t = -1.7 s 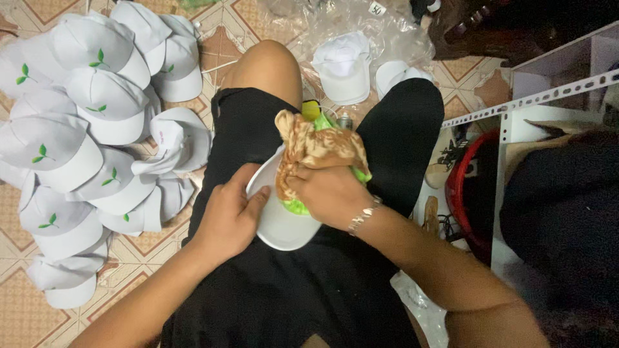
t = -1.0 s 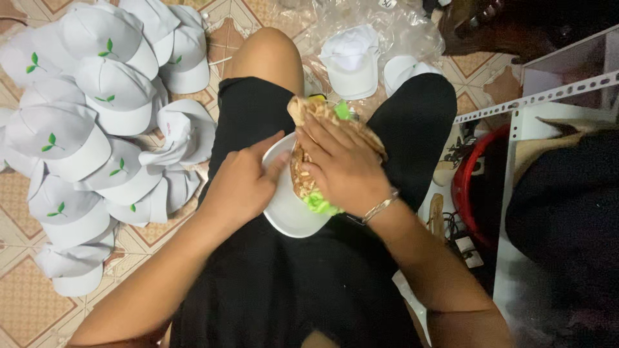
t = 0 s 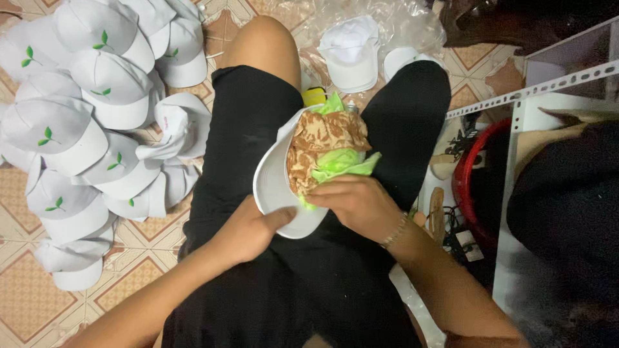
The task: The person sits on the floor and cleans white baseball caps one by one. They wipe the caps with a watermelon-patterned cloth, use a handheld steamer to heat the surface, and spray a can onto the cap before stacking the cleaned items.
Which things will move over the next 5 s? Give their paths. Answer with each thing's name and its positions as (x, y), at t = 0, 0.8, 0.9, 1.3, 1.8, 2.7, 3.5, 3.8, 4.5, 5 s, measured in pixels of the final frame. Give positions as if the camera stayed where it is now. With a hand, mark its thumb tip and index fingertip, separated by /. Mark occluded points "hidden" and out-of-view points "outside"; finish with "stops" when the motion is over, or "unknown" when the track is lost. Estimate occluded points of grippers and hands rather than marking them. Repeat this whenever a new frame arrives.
white baseball cap with green sprout logo: (285, 179) (284, 179) (284, 180) (288, 182) (329, 157) (316, 160) (281, 202) (286, 221) (303, 160) (311, 157)
green and brown watermelon-patterned cloth bundle: (331, 150) (326, 156) (326, 154) (327, 155) (330, 167) (337, 187) (325, 184) (327, 193) (347, 168) (370, 168)
left hand: (291, 213)/(297, 206) (285, 201)/(289, 204) (284, 198)/(289, 200) (286, 208)/(290, 207) (344, 229)/(318, 206) (287, 226)/(290, 202) (303, 146)/(294, 138) (305, 166)/(304, 158) (301, 229)/(316, 157) (324, 227)/(351, 160)
right hand: (325, 201)/(307, 202) (330, 181)/(335, 181) (319, 210)/(321, 203) (320, 202)/(303, 202) (319, 211)/(320, 198) (339, 204)/(338, 195) (304, 189)/(309, 157) (299, 189)/(303, 169) (319, 212)/(310, 204) (318, 198)/(317, 190)

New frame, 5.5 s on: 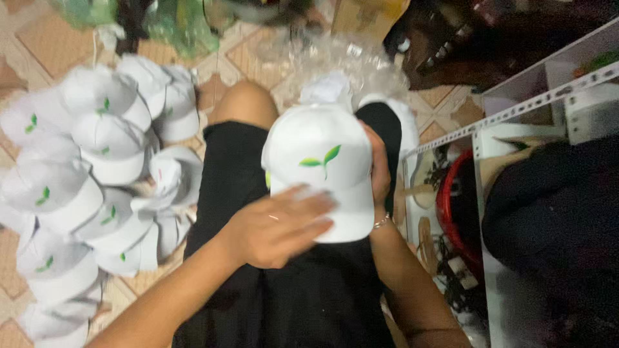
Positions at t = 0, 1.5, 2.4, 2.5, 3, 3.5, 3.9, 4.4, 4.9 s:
white baseball cap with green sprout logo: (319, 169) outside outside (309, 5) (309, 20) (314, 27) (313, 30) (308, 32) (313, 23)
green and brown watermelon-patterned cloth bundle: hidden hidden (343, 37) (343, 43) (336, 66) (338, 72) (335, 74) (329, 74) (338, 66)
white handheld steamer: hidden (276, 161) (395, 63) (398, 64) (399, 65) (399, 66) (400, 61) (390, 70) (399, 69)
left hand: (302, 244)/(324, 217) (229, 35)/(223, 12) (273, 32)/(287, 8) (269, 32)/(285, 14) (265, 35)/(284, 22) (268, 38)/(288, 26) (266, 37)/(287, 23) (266, 41)/(285, 26) (268, 38)/(290, 26)
right hand: (358, 151)/(354, 127) (276, 171)/(286, 162) (377, 60)/(374, 64) (381, 62)/(378, 64) (380, 67)/(377, 74) (384, 66)/(379, 73) (389, 60)/(386, 62) (376, 73)/(374, 79) (377, 75)/(375, 88)

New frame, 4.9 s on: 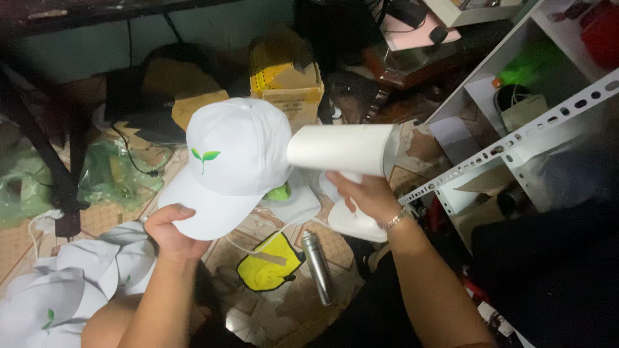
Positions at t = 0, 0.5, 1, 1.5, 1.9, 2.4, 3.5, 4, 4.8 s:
white baseball cap with green sprout logo: (230, 162) (234, 164) (228, 158) (234, 164) (233, 168) (230, 175) (243, 169) (246, 168) (241, 154)
green and brown watermelon-patterned cloth bundle: (278, 192) (278, 190) (278, 187) (228, 171) (187, 158) (190, 155) (207, 145) (207, 156) (201, 158)
white handheld steamer: (346, 166) (328, 192) (342, 177) (333, 175) (334, 177) (323, 188) (333, 181) (333, 175) (334, 171)
left hand: (182, 212)/(206, 173) (186, 211)/(214, 172) (184, 212)/(210, 176) (230, 213)/(235, 197) (235, 218)/(240, 206) (223, 221)/(229, 211) (223, 227)/(224, 196) (237, 218)/(241, 191) (247, 217)/(239, 178)
right hand: (325, 185)/(329, 192) (316, 198)/(315, 197) (324, 187)/(325, 198) (309, 191)/(313, 194) (313, 189)/(317, 195) (310, 194)/(313, 196) (324, 187)/(323, 188) (318, 189)/(322, 193) (315, 184)/(320, 194)

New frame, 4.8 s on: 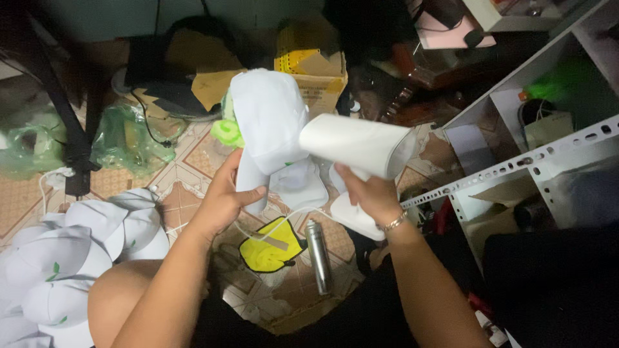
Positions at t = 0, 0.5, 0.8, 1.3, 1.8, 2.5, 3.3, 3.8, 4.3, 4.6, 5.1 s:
white baseball cap with green sprout logo: (266, 130) (279, 126) (286, 133) (290, 138) (292, 168) (293, 169) (286, 162) (283, 160) (275, 162) (272, 168) (253, 177)
green and brown watermelon-patterned cloth bundle: (227, 129) (242, 131) (248, 133) (257, 137) (265, 142) (265, 145) (259, 146) (253, 147) (240, 148) (225, 154) (203, 151)
white handheld steamer: (355, 161) (344, 173) (353, 167) (340, 169) (351, 148) (351, 155) (347, 164) (361, 152) (363, 148) (370, 143) (371, 150)
left hand: (263, 194)/(261, 154) (278, 186)/(275, 177) (282, 193)/(279, 182) (276, 197)/(277, 185) (274, 196)/(271, 190) (274, 198)/(273, 190) (270, 203)/(269, 192) (266, 205)/(266, 193) (257, 203)/(260, 188) (250, 199)/(255, 188) (218, 188)/(233, 170)
right hand: (335, 172)/(337, 182) (324, 182)/(326, 194) (328, 183)/(336, 203) (332, 178)/(338, 186) (341, 172)/(344, 167) (339, 177)/(341, 168) (337, 181)/(345, 184) (344, 175)/(352, 183) (349, 172)/(357, 181) (353, 168)/(360, 176) (361, 172)/(362, 169)

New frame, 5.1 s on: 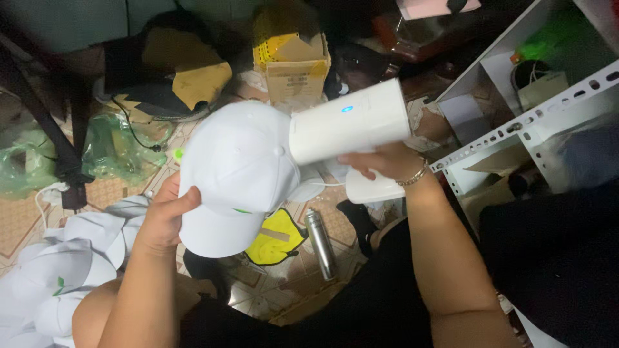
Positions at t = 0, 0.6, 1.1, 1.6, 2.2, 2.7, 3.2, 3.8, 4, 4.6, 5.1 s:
white baseball cap with green sprout logo: (235, 174) (235, 170) (231, 163) (229, 162) (227, 139) (230, 143) (233, 144) (236, 148) (235, 151) (235, 154) (230, 152)
white handheld steamer: (352, 132) (348, 132) (349, 124) (351, 136) (351, 141) (326, 143) (327, 130) (330, 127) (326, 136) (324, 138) (322, 147)
left hand: (198, 189)/(214, 169) (186, 177)/(209, 158) (171, 168)/(202, 153) (170, 166)/(196, 146) (171, 159)/(206, 138) (183, 155)/(214, 137) (184, 157)/(218, 142) (186, 158)/(220, 144) (188, 157)/(222, 147) (187, 158)/(218, 149) (179, 160)/(213, 146)
right hand: (344, 156)/(345, 153) (338, 152)/(335, 146) (337, 152)/(339, 150) (336, 157)/(334, 150) (328, 157)/(334, 162) (302, 158)/(306, 155) (303, 146)/(307, 148) (305, 146)/(308, 148) (305, 148)/(310, 143) (308, 153)/(312, 151) (305, 162)/(308, 157)

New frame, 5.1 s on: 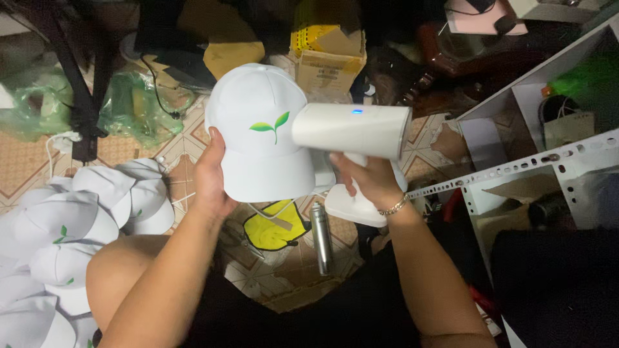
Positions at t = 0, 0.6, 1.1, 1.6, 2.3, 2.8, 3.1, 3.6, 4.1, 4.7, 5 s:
white baseball cap with green sprout logo: (261, 131) (254, 131) (263, 131) (175, 151) (198, 130) (228, 123) (235, 107) (264, 95) (275, 95) (289, 97) (288, 97)
green and brown watermelon-patterned cloth bundle: hidden (209, 138) (228, 134) (108, 153) (211, 152) (262, 151) hidden hidden hidden hidden hidden
white handheld steamer: (352, 143) (363, 138) (342, 149) (363, 152) (262, 208) (265, 217) stops
silver spray can: (322, 240) (322, 240) (322, 240) (322, 240) (322, 240) (317, 230) (332, 192) (361, 171) (360, 157) (357, 144) (366, 141)
left hand: (213, 129)/(244, 122) (237, 132)/(250, 127) (264, 146)/(270, 138) (146, 134)/(160, 141) (168, 150)/(172, 134) (194, 134)/(207, 123) (219, 137)/(217, 115) (258, 141)/(253, 101) (262, 136)/(262, 96) (265, 139)/(272, 102) (265, 139)/(273, 104)
right hand: (334, 155)/(337, 150) (335, 150)/(339, 158) (326, 159)/(332, 153) (337, 160)/(354, 159) (264, 231)/(272, 204) (302, 223)/(324, 203) (327, 177)/(340, 170) (341, 170)/(398, 99) (340, 145)/(371, 96) (338, 136)/(352, 93) (343, 134)/(363, 90)

